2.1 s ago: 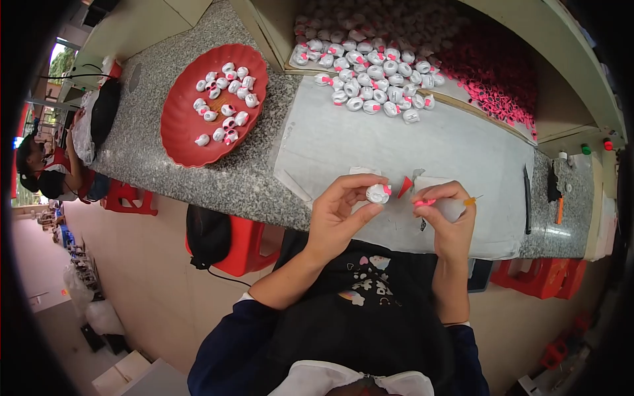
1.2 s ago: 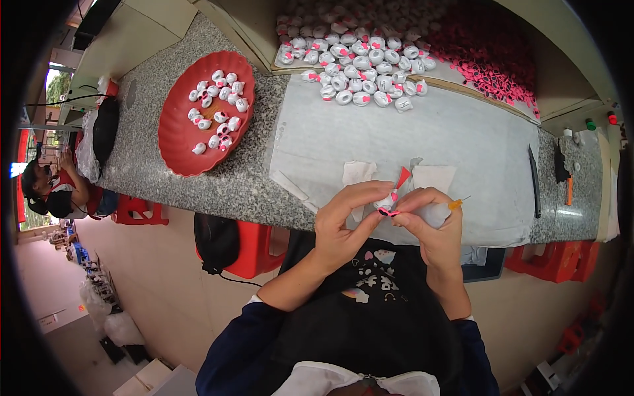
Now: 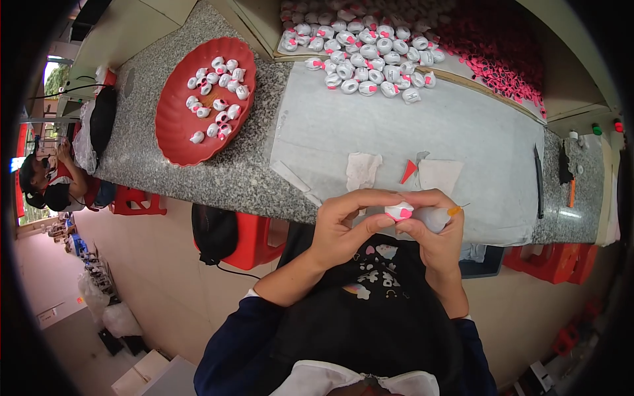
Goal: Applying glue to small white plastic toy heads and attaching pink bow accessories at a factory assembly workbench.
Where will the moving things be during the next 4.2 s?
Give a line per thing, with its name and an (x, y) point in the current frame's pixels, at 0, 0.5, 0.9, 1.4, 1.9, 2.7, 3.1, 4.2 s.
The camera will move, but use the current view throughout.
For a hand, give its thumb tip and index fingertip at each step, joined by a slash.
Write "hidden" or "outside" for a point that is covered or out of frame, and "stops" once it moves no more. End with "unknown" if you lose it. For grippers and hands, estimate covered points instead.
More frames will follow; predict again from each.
glue bottle with orange needle tip: (435, 218) (437, 220) (451, 203) (475, 200) (469, 238) (449, 264) (448, 265) (502, 104)
white toy head with pink bow: (398, 211) (400, 217) (217, 101) hidden hidden hidden hidden hidden
white toy head with pink bow: (411, 95) (411, 95) (411, 95) (417, 98) (383, 181) (385, 193) (390, 195) (354, 162)
left hand: (387, 224)/(395, 202) (389, 230)/(396, 208) (229, 103)/(219, 83) (415, 117)/(429, 106) (383, 197)/(383, 165) (383, 210)/(382, 174) (388, 213)/(388, 178) (356, 180)/(346, 143)
right hand: (397, 224)/(405, 201) (403, 223)/(406, 203) (424, 205)/(433, 156) (474, 209)/(478, 187) (456, 249)/(491, 229) (420, 279)/(468, 262) (421, 280)/(468, 262) (488, 107)/(492, 93)

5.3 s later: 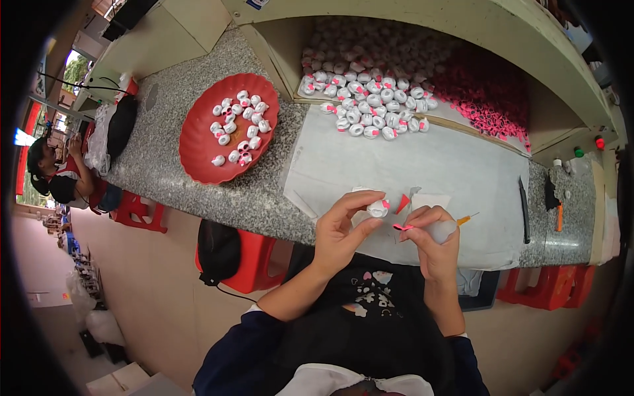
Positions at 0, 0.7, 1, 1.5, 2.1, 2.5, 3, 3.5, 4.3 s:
glue bottle with orange needle tip: (442, 229) (427, 229) (416, 234) (423, 234) (418, 241) (410, 223) (453, 228) (452, 234) (448, 236)
white toy head with pink bow: (377, 208) (382, 218) (387, 225) (392, 226) (387, 238) (356, 201) hidden hidden hidden
tiny pink toy sunglasses: (402, 227) (384, 226) hidden hidden hidden hidden hidden hidden hidden
left hand: (379, 223)/(377, 197) (380, 231)/(381, 206) (378, 238)/(384, 215) (384, 237)/(391, 214) (380, 246)/(386, 228) (343, 206)/(342, 193) (407, 124)/(417, 102) (423, 139)/(425, 125) (425, 137)/(429, 128)
right hand: (408, 230)/(419, 225) (396, 232)/(408, 220) (383, 243)/(393, 212) (394, 238)/(396, 217) (392, 244)/(391, 227) (385, 226)/(385, 203) (436, 223)/(438, 211) (432, 231)/(434, 218) (434, 239)/(444, 216)

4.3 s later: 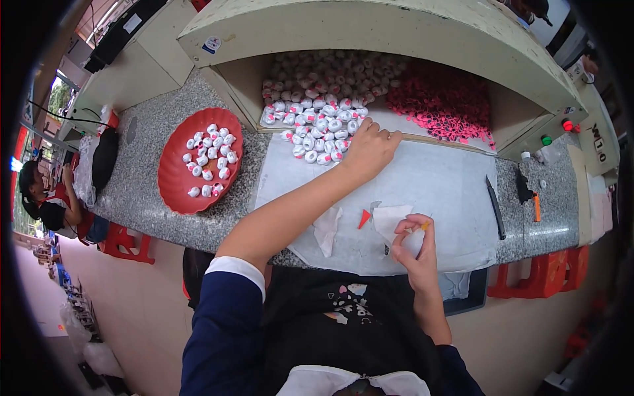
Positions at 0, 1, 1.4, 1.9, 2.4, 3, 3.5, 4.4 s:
glue bottle with orange needle tip: (413, 242) (396, 274) (393, 277) (394, 276) (389, 278) (425, 221) (406, 109) (388, 241)
white toy head with pink bow: hidden (344, 231) (346, 233) (348, 234) (349, 239) (309, 216) (313, 224) (338, 233)
left hand: (386, 150)/(389, 141) (345, 244)/(339, 219) unknown
right hand: (399, 246)/(406, 223) (375, 292)/(411, 270) (372, 291)/(409, 272) (375, 291)/(412, 272) (368, 295)/(402, 275) (409, 223)/(425, 207) (404, 117)/(413, 113) (358, 246)/(362, 241)

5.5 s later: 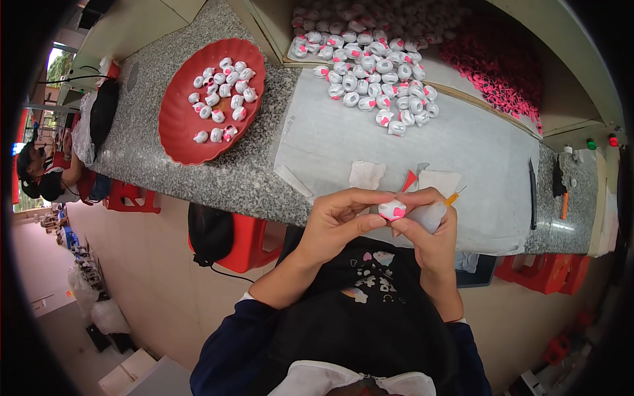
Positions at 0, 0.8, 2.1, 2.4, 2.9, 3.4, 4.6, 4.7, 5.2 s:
glue bottle with orange needle tip: (429, 215) (419, 203) (461, 247) (449, 254) (451, 256) (447, 258) (470, 97) (472, 105) (459, 216)
white toy head with pink bow: (392, 209) (277, 142) hidden hidden hidden hidden hidden hidden hidden
white toy head with pink bow: (396, 129) (396, 129) (392, 191) (392, 194) (392, 196) (395, 200) (347, 168) (349, 166) (388, 187)
left hand: (381, 226)/(386, 201) (285, 149)/(273, 136) (390, 208)/(390, 174) (391, 211)/(391, 177) (391, 212)/(389, 179) (395, 217)/(396, 184) (351, 185)/(340, 152) (353, 183)/(344, 149) (386, 203)/(384, 172)
right hand: (393, 224)/(401, 201) (389, 208)/(395, 174) (442, 265)/(473, 241) (419, 271)/(463, 249) (423, 273)/(464, 252) (419, 274)/(461, 253) (469, 100)/(471, 87) (471, 108)/(470, 94) (423, 211)/(430, 203)

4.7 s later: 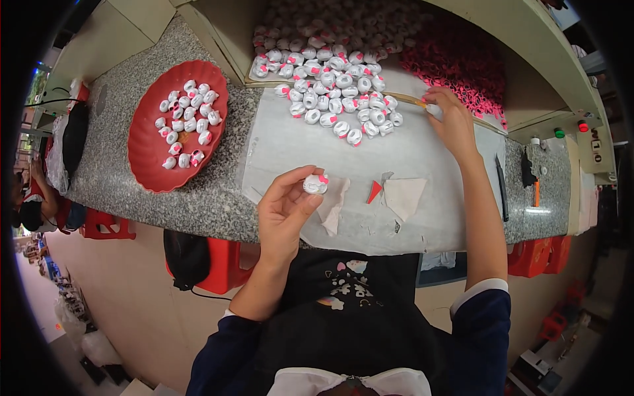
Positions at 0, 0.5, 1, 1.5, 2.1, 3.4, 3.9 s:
glue bottle with orange needle tip: (434, 111) (427, 221) (411, 223) (402, 229) (404, 232) (430, 217) (440, 248)
white toy head with pink bow: (315, 184) (354, 201) (364, 213) (369, 222) (370, 226) hidden hidden
white toy head with pink bow: (354, 137) (354, 137) (354, 137) (354, 137) (354, 137) (353, 152) (350, 204)
tiny pink toy sunglasses: hidden (385, 218) (367, 221) hidden hidden hidden hidden
left hand: (320, 200)/(309, 168) (354, 217)/(350, 187) (361, 227)/(362, 202) (360, 235)/(367, 209) (360, 237)/(366, 215) (360, 167)/(362, 144) (347, 214)/(348, 189)
right hand: (433, 114)/(432, 100) (391, 220)/(397, 213) (375, 223)/(385, 214) (366, 234)/(372, 206) (372, 237)/(372, 213) (425, 228)/(426, 197) (420, 263)/(453, 237)

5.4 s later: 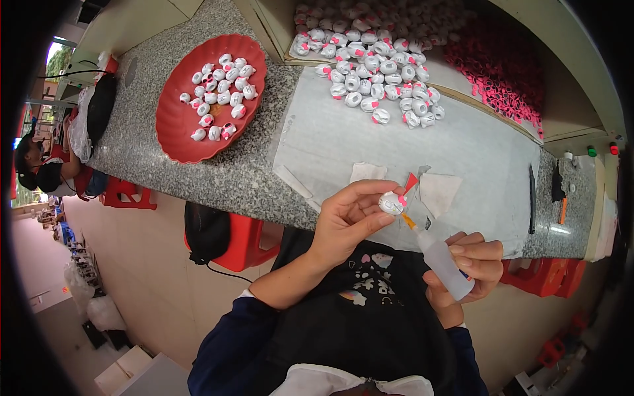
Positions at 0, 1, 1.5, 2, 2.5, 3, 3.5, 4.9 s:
glue bottle with orange needle tip: (445, 266) (497, 112) (505, 152) (444, 213) (438, 214) (427, 223) (432, 218) (468, 215)
white toy head with pink bow: (391, 203) (332, 163) (361, 171) (392, 207) (393, 202) (395, 208) (399, 210) hidden
white toy head with pink bow: (380, 116) (380, 116) (380, 116) (380, 116) (380, 116) (380, 116) (380, 116) (384, 149)
tiny pink toy sunglasses: hidden hidden (476, 131) (410, 200) (394, 212) (393, 217) hidden hidden
left hand: (389, 219)/(392, 186) (335, 180)/(323, 147) (364, 189)/(359, 153) (387, 223)/(389, 191) (388, 217)/(388, 195) (382, 222)/(388, 194) (387, 222)/(393, 198) (388, 164)/(397, 141)
right hand: (409, 279)/(458, 263) (483, 112)/(490, 101) (484, 137)/(485, 136) (415, 202)/(417, 199) (407, 214)/(413, 212) (398, 226)/(409, 204) (400, 220)/(405, 199) (470, 224)/(469, 196)

